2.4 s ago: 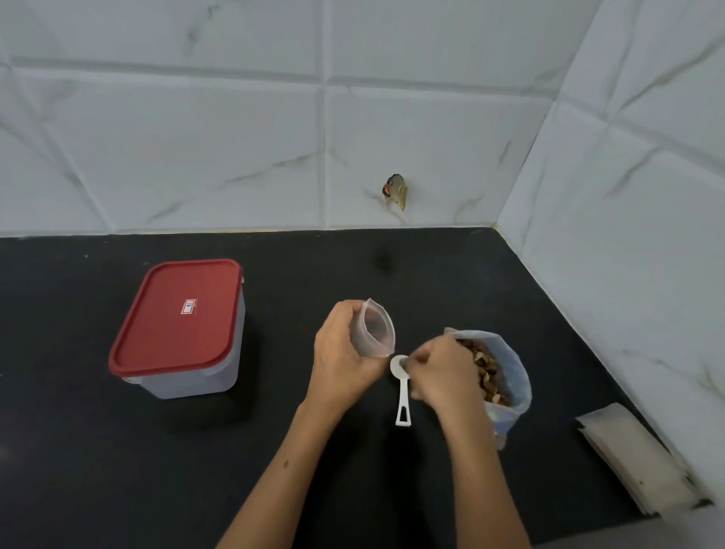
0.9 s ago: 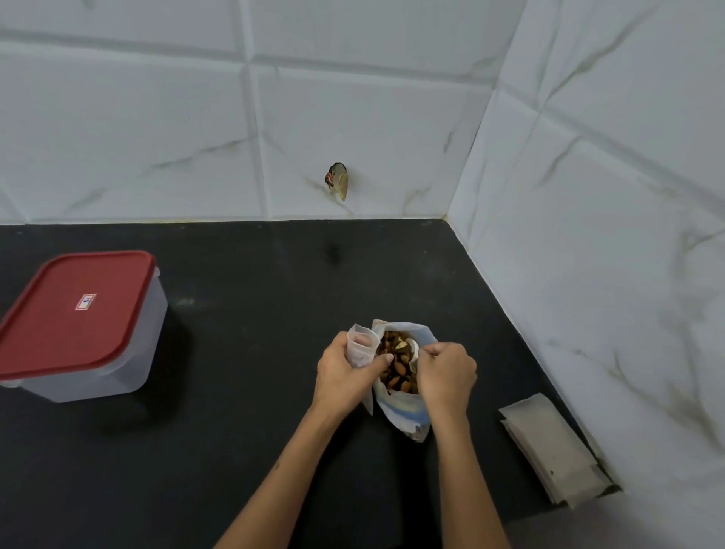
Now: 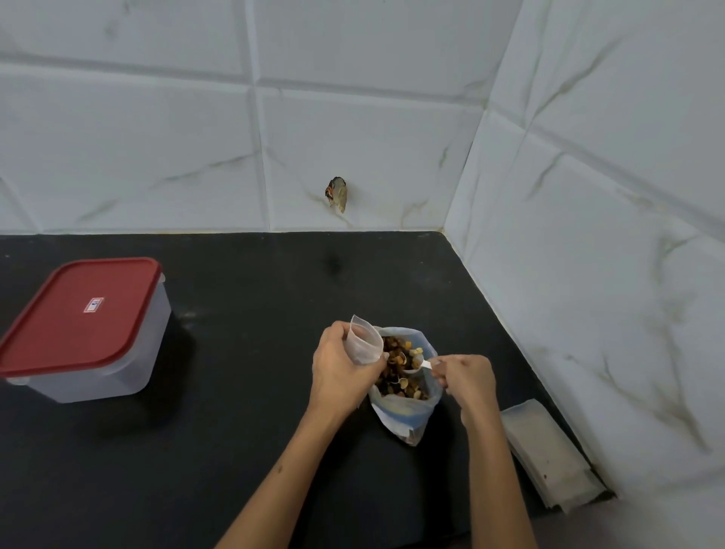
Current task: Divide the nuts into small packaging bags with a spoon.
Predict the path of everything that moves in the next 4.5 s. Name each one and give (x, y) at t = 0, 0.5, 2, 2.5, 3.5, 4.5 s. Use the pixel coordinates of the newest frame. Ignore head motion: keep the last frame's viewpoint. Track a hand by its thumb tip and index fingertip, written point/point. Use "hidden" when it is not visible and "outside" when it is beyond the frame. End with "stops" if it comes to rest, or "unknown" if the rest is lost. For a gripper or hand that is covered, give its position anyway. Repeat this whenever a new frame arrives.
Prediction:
white plastic measuring spoon: (421, 366) (423, 363) (418, 309) (410, 353) (409, 359) (386, 319)
small clear zip bag: (364, 343) (374, 336) (368, 329) (353, 353) (353, 353) (364, 332)
left hand: (384, 354)/(363, 336) (393, 347)/(374, 325) (391, 340)/(368, 320) (381, 360)/(360, 345) (377, 360)/(360, 344) (383, 344)/(362, 325)
right hand: (435, 367)/(432, 364) (436, 369)/(430, 364) (430, 310)/(424, 296) (415, 356)/(416, 348) (420, 360)/(417, 363) (403, 312)/(391, 303)

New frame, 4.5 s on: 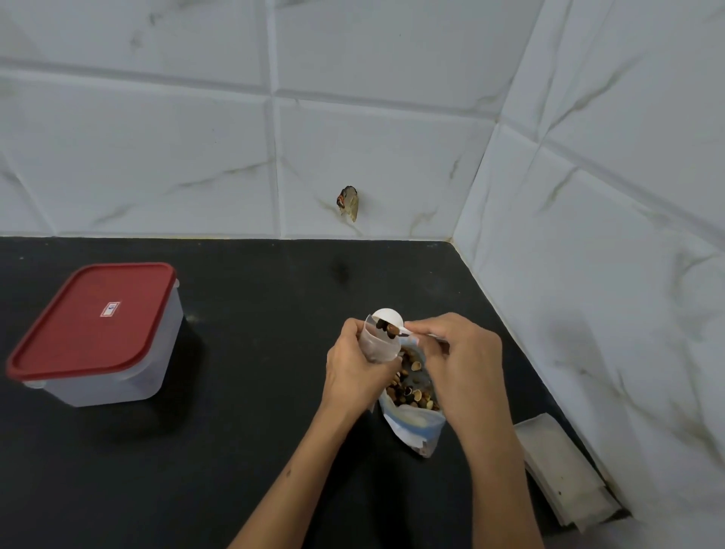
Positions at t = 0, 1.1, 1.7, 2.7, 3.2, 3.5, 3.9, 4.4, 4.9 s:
white plastic measuring spoon: (404, 331) (428, 369) (409, 374) (434, 329) (412, 335) (407, 343) (435, 321) (415, 370) (424, 382)
small clear zip bag: (379, 342) (368, 361) (368, 364) (386, 349) (384, 344) (383, 345) (375, 342) (341, 351) (272, 335)
left hand: (398, 355)/(378, 335) (388, 374)/(372, 353) (389, 379)/(383, 362) (396, 364)/(383, 353) (402, 358)/(386, 340) (407, 359)/(388, 339) (400, 355)/(376, 335) (378, 359)/(342, 339) (307, 358)/(282, 310)
right hand: (421, 324)/(408, 315) (433, 371)/(435, 358) (420, 368)/(415, 376) (450, 336)/(442, 324) (424, 336)/(414, 324) (419, 340)/(409, 329) (443, 327)/(437, 313) (410, 362)/(405, 349) (287, 337)/(276, 331)

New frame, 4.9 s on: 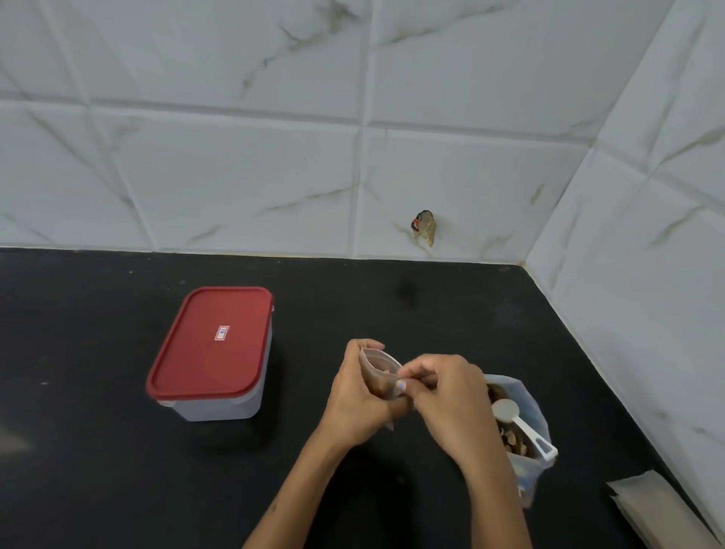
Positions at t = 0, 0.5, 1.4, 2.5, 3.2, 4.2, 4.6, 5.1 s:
small clear zip bag: (382, 375) (367, 374) (354, 373) (352, 383) (356, 379) (352, 371) (345, 371) (346, 356)
left hand: (417, 401)/(387, 348) (373, 356)/(374, 350) (363, 350)/(366, 346) (359, 354)/(364, 360) (352, 351)/(362, 349) (340, 342)/(346, 344) (334, 340)/(336, 348) (341, 324)/(345, 327)
right hand: (398, 379)/(389, 373) (395, 352)/(396, 329) (382, 355)/(379, 352) (377, 356)/(372, 355) (369, 351)/(363, 352) (379, 349)/(371, 354) (363, 344)/(358, 336) (350, 328)/(347, 331)

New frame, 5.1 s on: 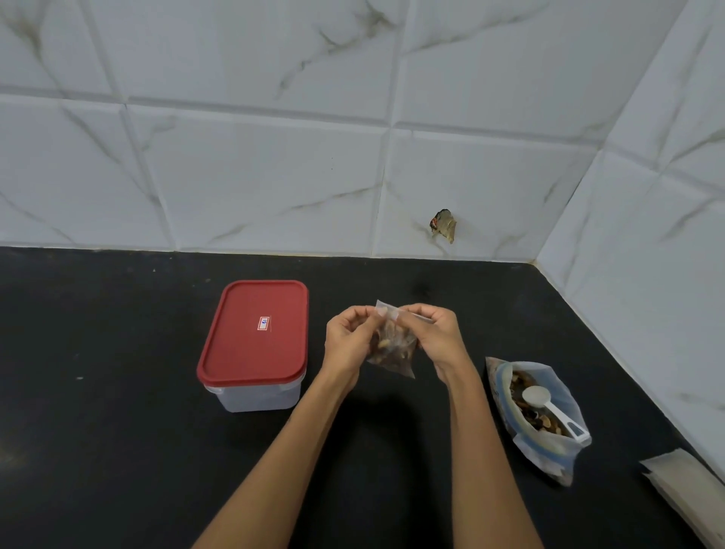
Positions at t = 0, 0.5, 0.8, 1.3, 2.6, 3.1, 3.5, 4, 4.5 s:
small clear zip bag: (394, 341) (396, 325) (395, 330) (396, 335) (374, 327) (365, 327) stops
left hand: (385, 312)/(387, 315) (384, 296)/(389, 301) (385, 301)/(386, 306) (387, 306)/(392, 312) (355, 308)/(360, 315) (451, 311)/(446, 307) (665, 403)/(659, 425) (713, 430)/(674, 448) (696, 425)/(678, 459)
right hand: (393, 315)/(391, 318) (394, 296)/(392, 302) (397, 303)/(392, 310) (407, 314)/(402, 318) (382, 306)/(377, 304) (527, 325)/(526, 320) outside outside outside

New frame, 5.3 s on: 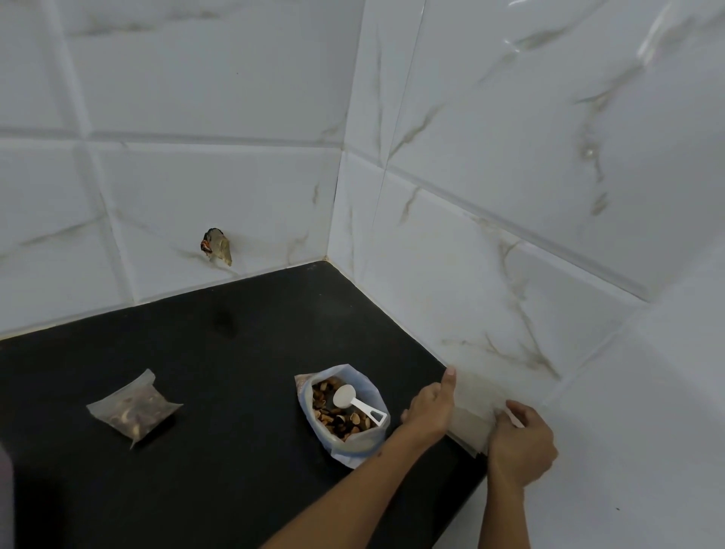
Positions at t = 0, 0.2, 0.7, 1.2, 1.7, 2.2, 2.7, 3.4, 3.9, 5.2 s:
white plastic measuring spoon: (359, 404) (359, 404) (359, 404) (359, 404) (359, 404) (359, 404) (359, 404) (356, 402) (348, 402) (338, 411)
small clear zip bag: (477, 400) (473, 385) (283, 343) (188, 408) (204, 420) (205, 426) (228, 425) (254, 427) (264, 426) (298, 437)
left hand: (450, 364)/(450, 384) (446, 356)/(454, 382) (326, 381)/(255, 313) (221, 421)/(165, 368) (232, 418)/(202, 384) (236, 423)/(200, 392) (264, 425)/(234, 405) (286, 430)/(253, 407) (296, 433)/(265, 409) (347, 431)/(315, 419)
right hand: (507, 413)/(511, 403) (496, 400)/(504, 392) (300, 383)/(295, 369) (209, 374)/(204, 370) (191, 416)/(180, 421) (182, 428)/(166, 431) (201, 442)/(196, 442) (368, 411)/(376, 408) (360, 407)/(367, 396) (351, 404)/(352, 402)

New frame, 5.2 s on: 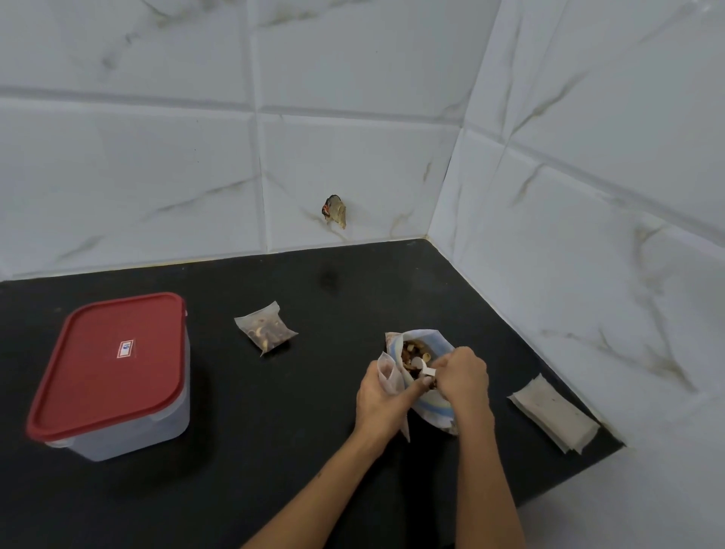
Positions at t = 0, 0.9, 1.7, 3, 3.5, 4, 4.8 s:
white plastic measuring spoon: (426, 370) (445, 342) (397, 328) (425, 338) (455, 366) (457, 375) (441, 382)
small clear zip bag: (390, 379) (388, 348) (372, 332) (363, 357) (391, 353) (392, 350) (398, 380)
left hand: (437, 379)/(407, 368) (411, 365)/(386, 343) (391, 336)/(371, 325) (388, 364)/(362, 351) (417, 361)/(390, 349) (415, 354)/(387, 348) (421, 379)/(410, 369)
right hand: (440, 365)/(440, 365) (466, 359)/(453, 349) (424, 319)/(409, 308) (444, 352)/(447, 330) (472, 367)/(467, 353) (465, 374)/(465, 361) (450, 376)/(444, 373)

